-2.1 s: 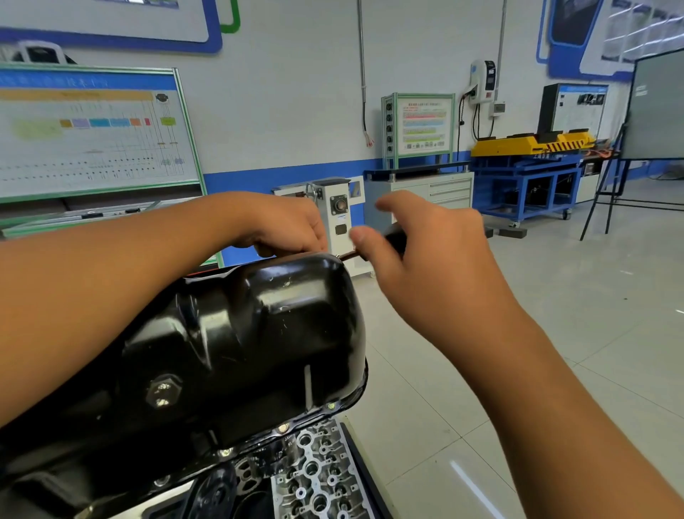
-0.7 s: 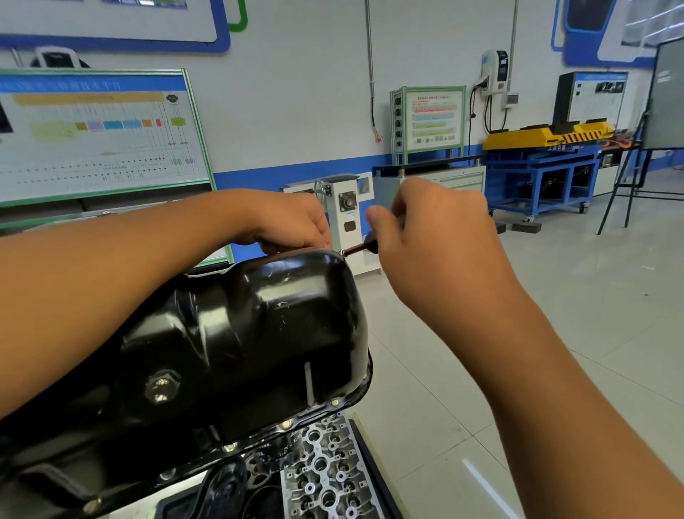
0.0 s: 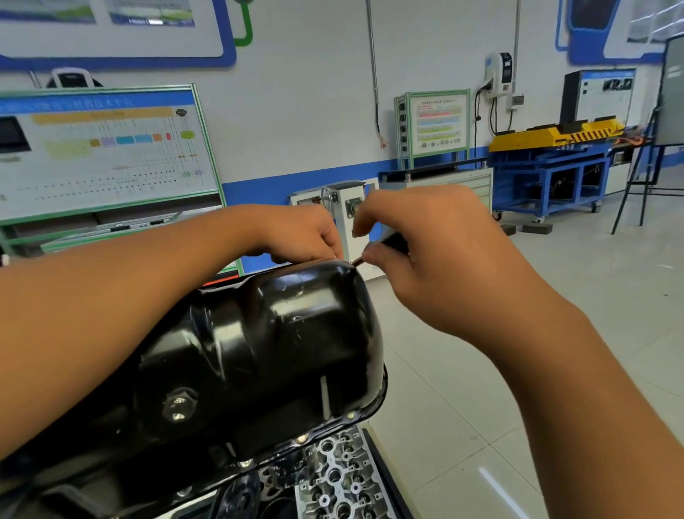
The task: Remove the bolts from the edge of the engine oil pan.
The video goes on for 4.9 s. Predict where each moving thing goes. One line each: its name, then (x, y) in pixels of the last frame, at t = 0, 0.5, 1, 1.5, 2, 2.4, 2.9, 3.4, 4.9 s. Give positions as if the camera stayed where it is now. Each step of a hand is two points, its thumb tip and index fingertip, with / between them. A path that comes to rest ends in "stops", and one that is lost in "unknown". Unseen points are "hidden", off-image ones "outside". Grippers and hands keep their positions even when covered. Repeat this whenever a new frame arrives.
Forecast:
black-handled socket driver: (385, 247) (387, 241) (377, 254) (386, 248) (387, 248) (437, 221) (446, 262) (415, 297) (414, 273)
red-handled ratchet wrench: hidden hidden hidden (486, 328) (488, 324) (507, 302) (509, 343) (472, 395) (470, 384)
left hand: (336, 267)/(332, 280) (335, 270)/(327, 280) (337, 270)/(324, 278) (345, 272)/(348, 278) (338, 270)/(346, 277) (343, 253)/(337, 262) (360, 223)/(342, 242) (352, 277)/(349, 289) (411, 309)/(422, 290)
right hand: (366, 248)/(361, 233) (353, 236)/(370, 219) (358, 217)/(380, 229) (392, 248)/(386, 241) (393, 248)/(388, 243) (442, 200)/(448, 198) (452, 231)/(462, 231) (421, 277)/(424, 279) (420, 293)/(435, 264)

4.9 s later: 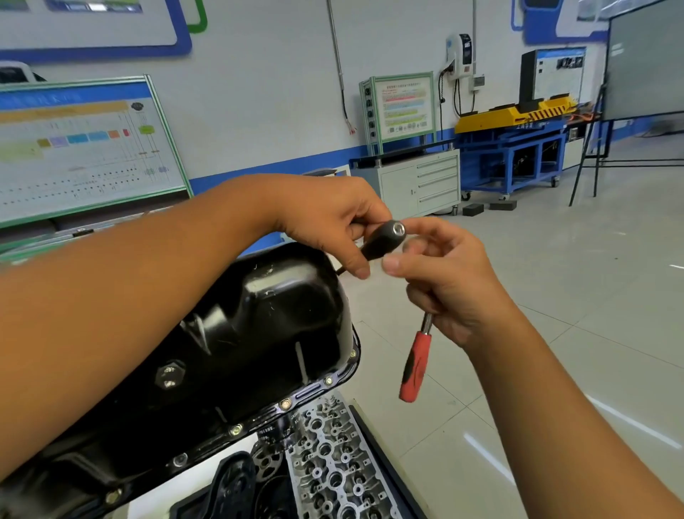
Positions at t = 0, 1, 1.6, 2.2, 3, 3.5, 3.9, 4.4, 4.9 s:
black-handled socket driver: (372, 247) (364, 234) (372, 244) (374, 249) (373, 240) (366, 239) (369, 245) (370, 254) (371, 247)
red-handled ratchet wrench: (423, 337) (412, 313) (460, 291) (452, 295) (448, 290) (425, 293) (438, 236) (424, 241) (437, 303)
left hand: (372, 279)/(379, 262) (374, 280)/(372, 252) (375, 279)/(378, 269) (372, 283)/(375, 271) (372, 277)/(370, 268) (371, 271)/(380, 261) (364, 277)/(368, 263) (361, 282)/(363, 271) (368, 276)/(383, 266)
right hand: (377, 263)/(391, 238) (404, 246)/(390, 237) (413, 205)/(418, 212) (402, 222)/(384, 213) (408, 216)/(394, 207) (382, 221)/(376, 207) (407, 245)/(376, 204) (410, 258)/(390, 248) (383, 266)/(397, 255)

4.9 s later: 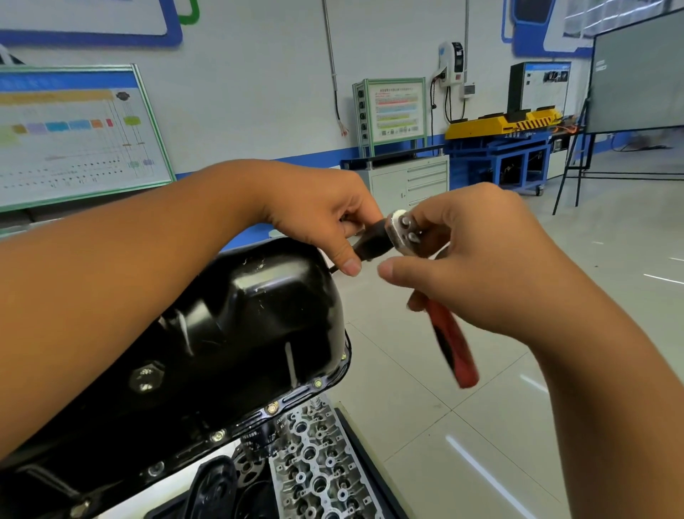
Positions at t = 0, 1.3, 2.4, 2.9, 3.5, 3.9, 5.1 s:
black-handled socket driver: (368, 245) (367, 235) (368, 240) (368, 249) (374, 228) (363, 257) (361, 277)
red-handled ratchet wrench: (435, 305) (446, 281) (415, 210) (403, 212) (406, 224) (405, 231) (386, 286)
left hand: (363, 276)/(379, 265) (361, 263)/(370, 253) (375, 281)/(377, 256) (363, 272)/(388, 258) (361, 283)/(369, 268) (361, 261)/(362, 253) (325, 272)/(309, 276)
right hand: (380, 265)/(394, 253) (405, 209)/(381, 207) (361, 202)/(387, 213) (351, 201)/(389, 224) (355, 229)/(385, 239) (364, 217)/(386, 240) (370, 276)/(369, 277)

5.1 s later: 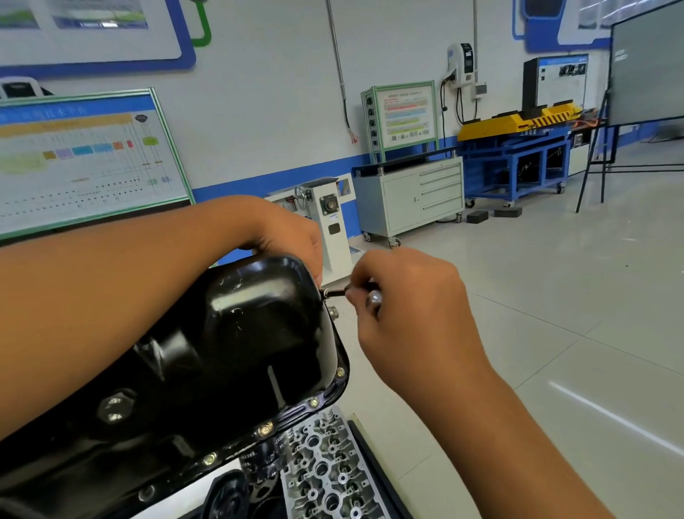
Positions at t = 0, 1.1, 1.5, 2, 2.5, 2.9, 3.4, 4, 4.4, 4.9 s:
black-handled socket driver: (348, 291) (371, 292) (361, 295) (356, 299) (369, 302) (365, 296) (354, 294) (362, 290) (384, 286) (420, 271)
red-handled ratchet wrench: (375, 301) (414, 297) (397, 307) (388, 312) (381, 311) (375, 310) (381, 314) (396, 280) (419, 290) (461, 320)
left hand: (320, 285)/(303, 289) (320, 282)/(303, 288) (321, 282)/(305, 288) (318, 283)/(306, 288) (321, 282)/(307, 288) (320, 282)/(303, 287) (322, 282)/(309, 288) (325, 280)/(310, 287) (315, 287)/(323, 291) (309, 295)/(320, 300)
right hand: (358, 290)/(356, 292) (386, 277)/(388, 285) (378, 283)/(382, 294) (371, 289)/(373, 297) (372, 270)/(389, 276) (342, 282)/(360, 270) (358, 290)/(357, 277) (363, 255)/(375, 258) (399, 280)/(398, 276) (439, 263)/(451, 256)

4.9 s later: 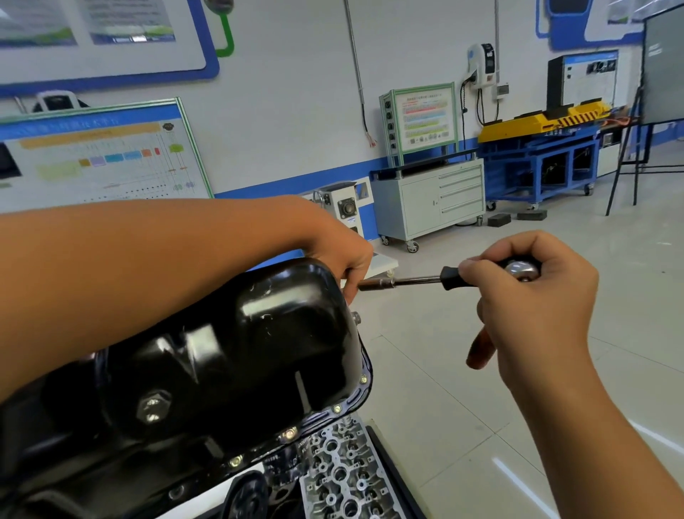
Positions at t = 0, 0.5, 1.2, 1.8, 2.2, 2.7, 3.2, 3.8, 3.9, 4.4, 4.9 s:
black-handled socket driver: (449, 278) (431, 297) (360, 168) (291, 111) (310, 149) (412, 254) (397, 299) (382, 296) (384, 296) (384, 302) (380, 303)
red-handled ratchet wrench: (491, 330) (472, 347) (440, 245) (216, 292) (220, 291) hidden hidden hidden hidden hidden hidden
left hand: (333, 300)/(343, 305) (335, 290)/(336, 292) (301, 193)/(301, 198) (253, 147)/(244, 165) (268, 175)/(260, 188) (373, 281)/(364, 279) (374, 266)/(345, 292) (371, 271)/(341, 292) (372, 271)/(340, 290) (371, 277)/(341, 294) (370, 286)/(347, 296)
right hand: (469, 270)/(481, 263) (445, 284)/(458, 280) (501, 140)/(469, 174) (230, 266)/(236, 263) (318, 204)/(322, 206) (423, 240)/(433, 250) (401, 301)/(405, 294) (378, 286)/(391, 295) (384, 291)/(392, 292) (385, 302)/(378, 296) (387, 311)/(370, 290)

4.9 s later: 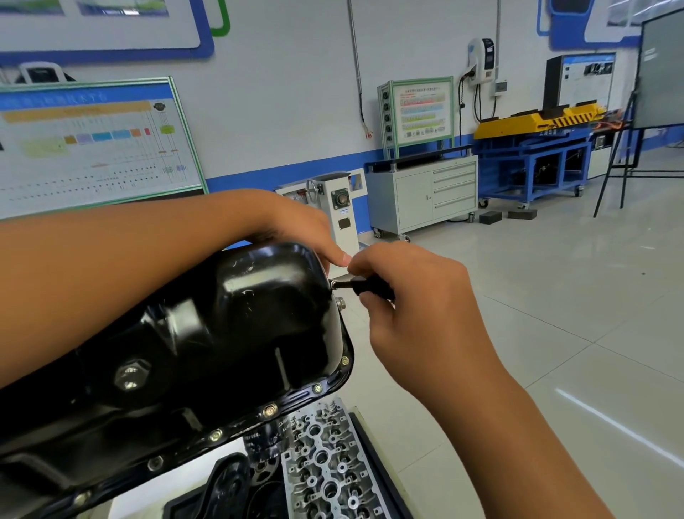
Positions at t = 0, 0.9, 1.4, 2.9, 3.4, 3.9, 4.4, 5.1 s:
black-handled socket driver: (360, 285) (368, 284) (379, 286) (354, 260) (340, 272) (351, 258) (357, 268) (361, 274)
left hand: (353, 270)/(331, 279) (351, 261)/(327, 276) (350, 258)/(327, 278) (344, 269)/(332, 277) (337, 270)/(329, 275) (341, 272)/(327, 280) (348, 268)/(327, 278) (350, 263)/(328, 275)
right hand: (367, 293)/(351, 271) (368, 280)/(365, 255) (372, 279)/(383, 273) (341, 254)/(339, 238) (333, 231)/(346, 226) (337, 231)/(346, 229) (351, 261)/(344, 242) (354, 243)/(370, 268)

